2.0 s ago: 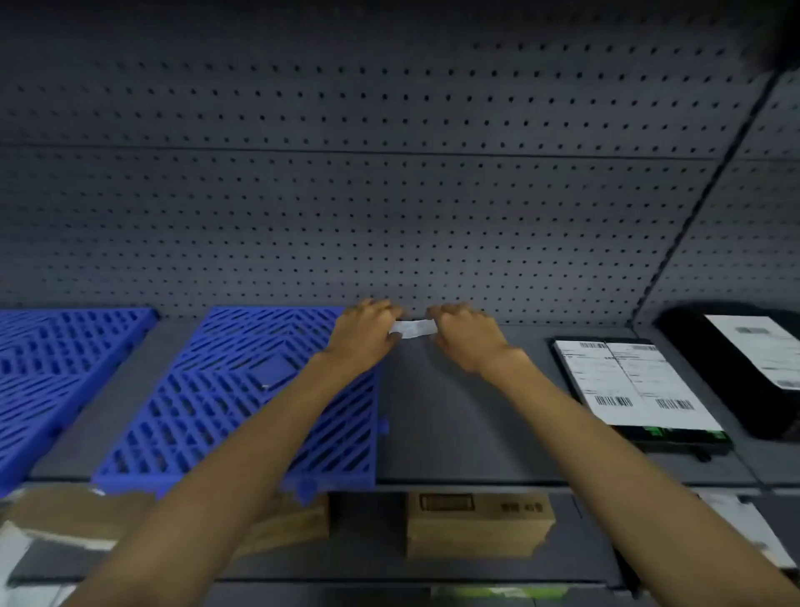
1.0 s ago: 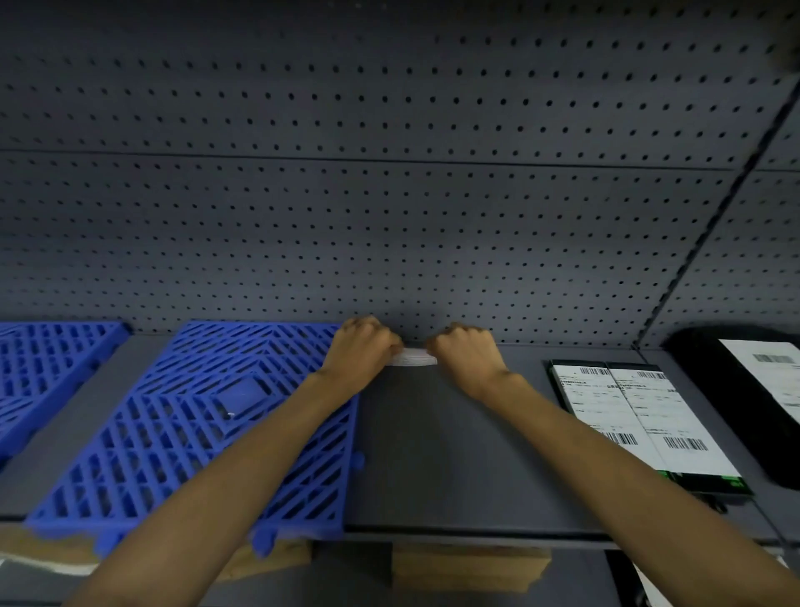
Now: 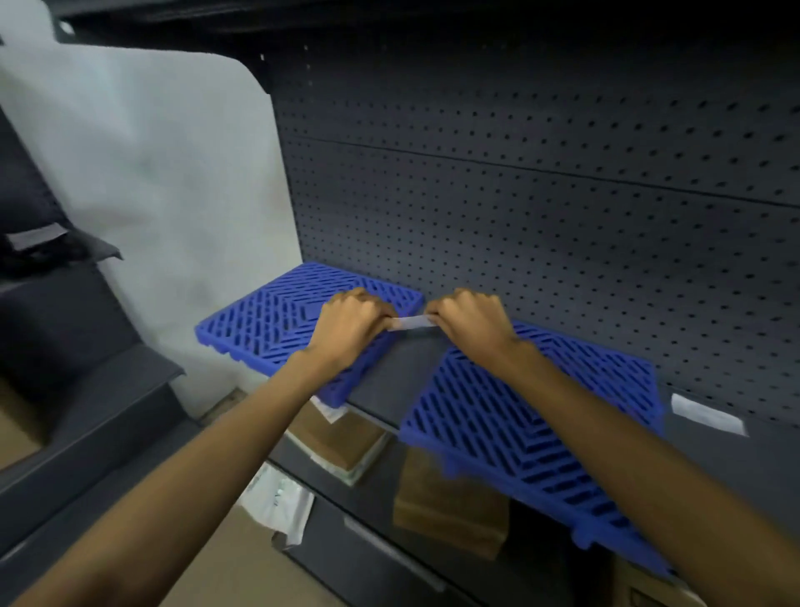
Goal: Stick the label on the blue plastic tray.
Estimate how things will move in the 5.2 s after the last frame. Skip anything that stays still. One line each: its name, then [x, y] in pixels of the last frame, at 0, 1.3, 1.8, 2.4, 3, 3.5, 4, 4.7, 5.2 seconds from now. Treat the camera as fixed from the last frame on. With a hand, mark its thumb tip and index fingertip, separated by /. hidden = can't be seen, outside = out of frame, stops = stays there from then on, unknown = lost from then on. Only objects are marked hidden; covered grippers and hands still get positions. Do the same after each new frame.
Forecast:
white paper label: [412, 323] [261, 350] [264, 350] stops
white paper label: [709, 415] [709, 415] [709, 415] [710, 416] [710, 416] [715, 413] [610, 389] [478, 449] [520, 471]
left hand: [394, 318]/[394, 314] [243, 352]/[252, 342] [321, 329]/[332, 317] [581, 352]/[591, 345] [695, 415]/[687, 400] [697, 394]/[696, 396] [589, 376]/[586, 371] [445, 448]/[459, 438] [485, 476]/[501, 457]
right hand: [439, 310]/[437, 315] [273, 363]/[277, 356] [369, 351]/[379, 339] [693, 404]/[683, 388] [758, 431]/[735, 414] [772, 424]/[751, 419] [662, 396]/[645, 394] [524, 479]/[509, 470] [572, 518]/[558, 499]

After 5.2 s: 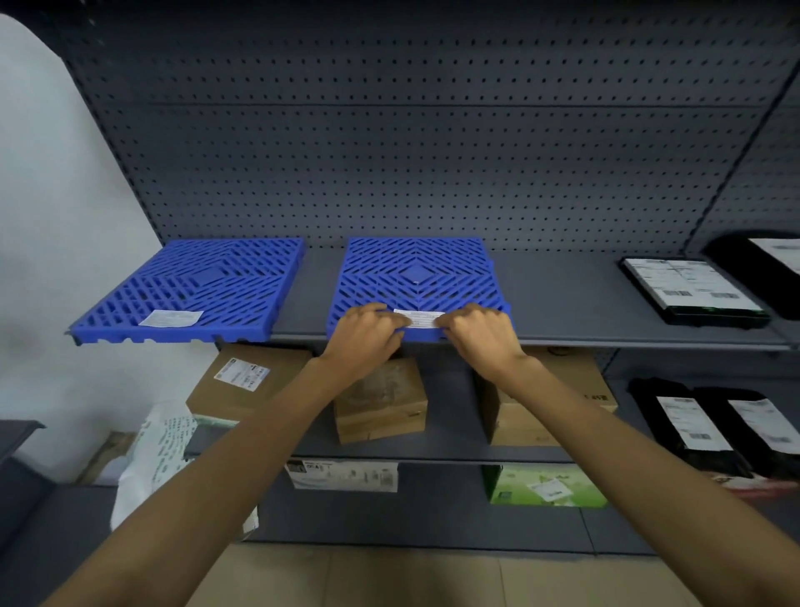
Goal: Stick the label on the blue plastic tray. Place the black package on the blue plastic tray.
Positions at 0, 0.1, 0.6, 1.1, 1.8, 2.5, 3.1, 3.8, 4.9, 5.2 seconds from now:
black package with shipping label: [765, 265] [765, 265] [765, 265] [765, 265] [765, 265] [772, 272] outside [732, 301] [181, 244] [158, 214]
black package with shipping label: hidden hidden outside outside outside outside outside outside [291, 194] [258, 192]
left hand: [399, 328]/[405, 316] [402, 323]/[409, 314] [548, 302]/[543, 296] outside outside outside/[798, 256] outside [793, 339]/[745, 327] [239, 273]/[134, 260] [197, 249]/[115, 219]
right hand: [457, 329]/[447, 325] [458, 328]/[448, 321] [634, 326]/[629, 326] outside outside outside outside outside [285, 247]/[312, 187] [251, 234]/[291, 186]

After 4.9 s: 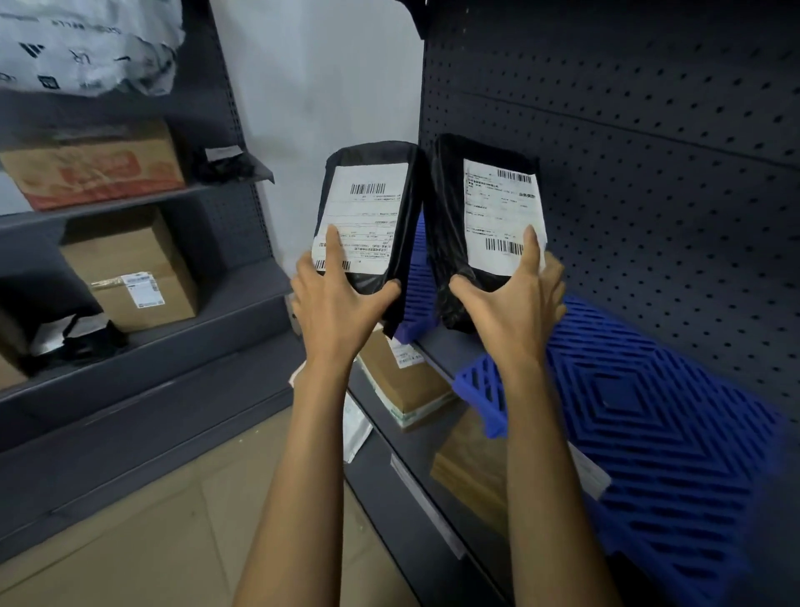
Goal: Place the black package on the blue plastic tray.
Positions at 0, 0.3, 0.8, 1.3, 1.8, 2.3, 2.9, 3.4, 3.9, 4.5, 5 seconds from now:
black package with shipping label: [365, 228] [391, 197] [391, 220] [385, 217] [383, 230] stops
black package with shipping label: [490, 225] [488, 215] [465, 252] [452, 251] [470, 261] stops
left hand: [396, 277]/[329, 224] [398, 234]/[360, 182] [389, 241]/[378, 203] [393, 232]/[399, 202] [531, 377]/[572, 346] outside unknown
right hand: [454, 275]/[533, 225] [448, 243]/[523, 212] [417, 257]/[481, 246] [420, 253]/[473, 248] [614, 519]/[660, 510] unknown

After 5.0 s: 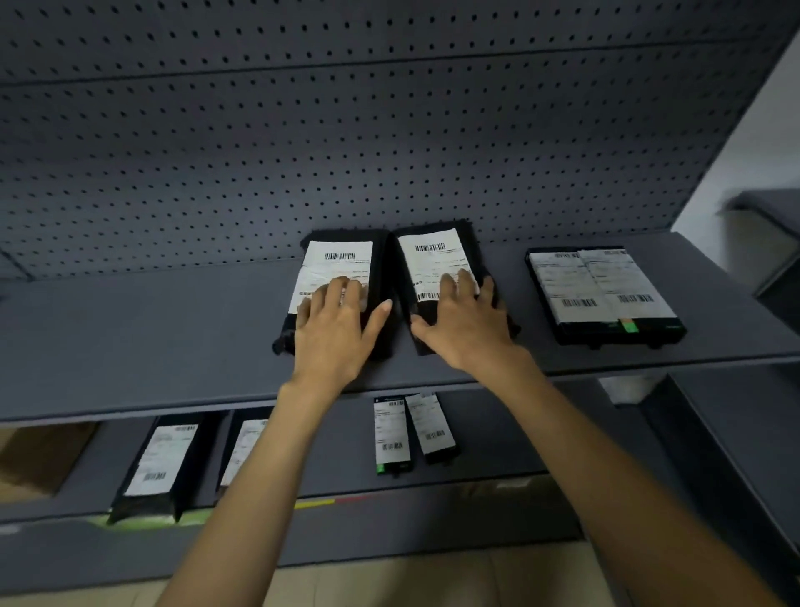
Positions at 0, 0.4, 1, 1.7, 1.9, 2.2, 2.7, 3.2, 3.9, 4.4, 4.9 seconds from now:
black package with shipping label: [338, 285] [333, 292] [279, 301] outside outside outside outside outside outside outside outside
black package with shipping label: [440, 275] [450, 276] [396, 275] outside outside outside outside outside outside outside outside
left hand: [384, 303]/[359, 298] [380, 319]/[332, 291] [312, 332]/[244, 294] outside outside outside outside outside outside outside outside
right hand: [412, 312]/[450, 271] [417, 322]/[449, 264] [373, 319]/[394, 260] outside outside outside outside outside outside outside outside

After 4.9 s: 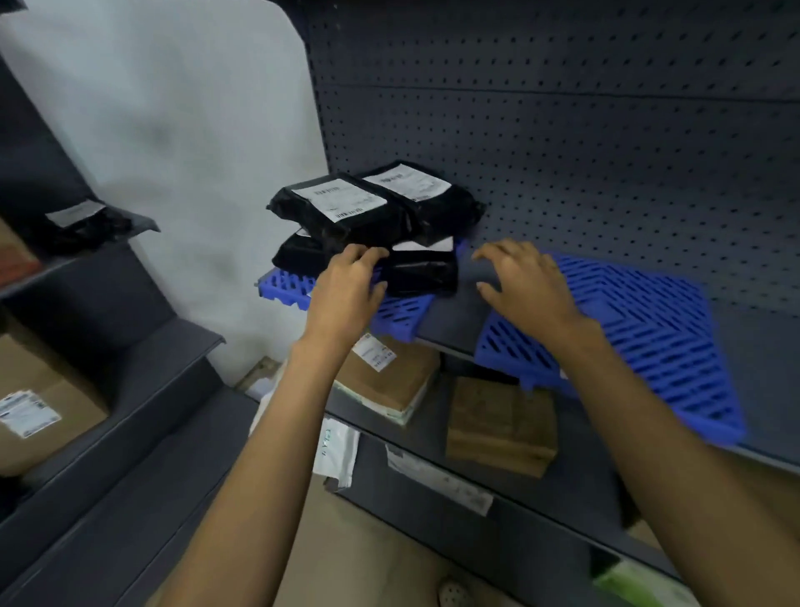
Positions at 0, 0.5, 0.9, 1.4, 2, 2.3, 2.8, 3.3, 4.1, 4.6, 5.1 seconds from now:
left hand: [382, 282]/[383, 249] [654, 398]/[666, 363] outside unknown
right hand: [480, 280]/[479, 254] outside outside unknown

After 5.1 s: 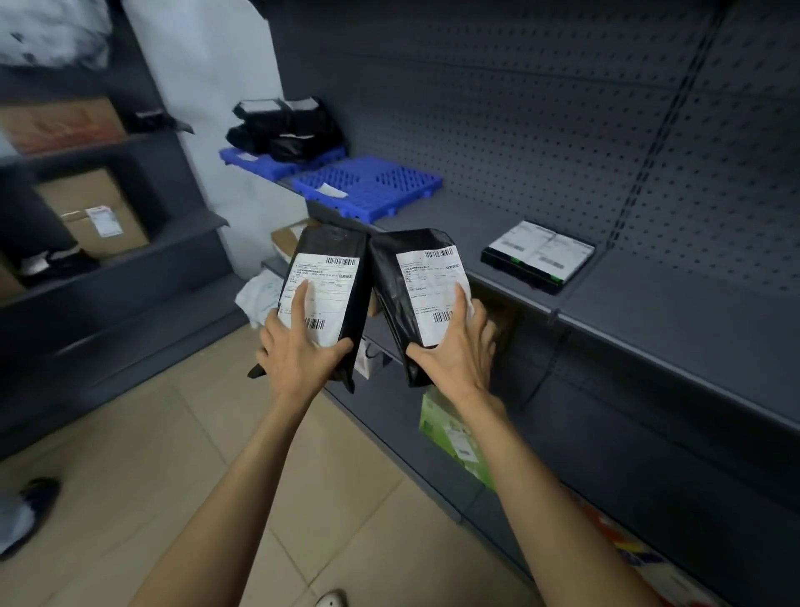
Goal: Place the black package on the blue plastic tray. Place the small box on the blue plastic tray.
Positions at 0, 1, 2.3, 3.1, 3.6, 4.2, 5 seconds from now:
black package with shipping label: [319, 300] [216, 106] [236, 76] [221, 72] hidden hidden hidden
black package with shipping label: [424, 298] [284, 105] [264, 83] [255, 83] hidden hidden hidden
left hand: [351, 339]/[301, 282] [236, 129]/[209, 101] [255, 80]/[258, 76] [303, 114]/[313, 103] [385, 202]/[402, 193] [637, 351]/[671, 349] outside
right hand: [408, 348]/[461, 286] [272, 129]/[308, 101] [261, 96]/[278, 87] [319, 141]/[336, 136] [392, 242]/[419, 237] [656, 445]/[698, 459] unknown

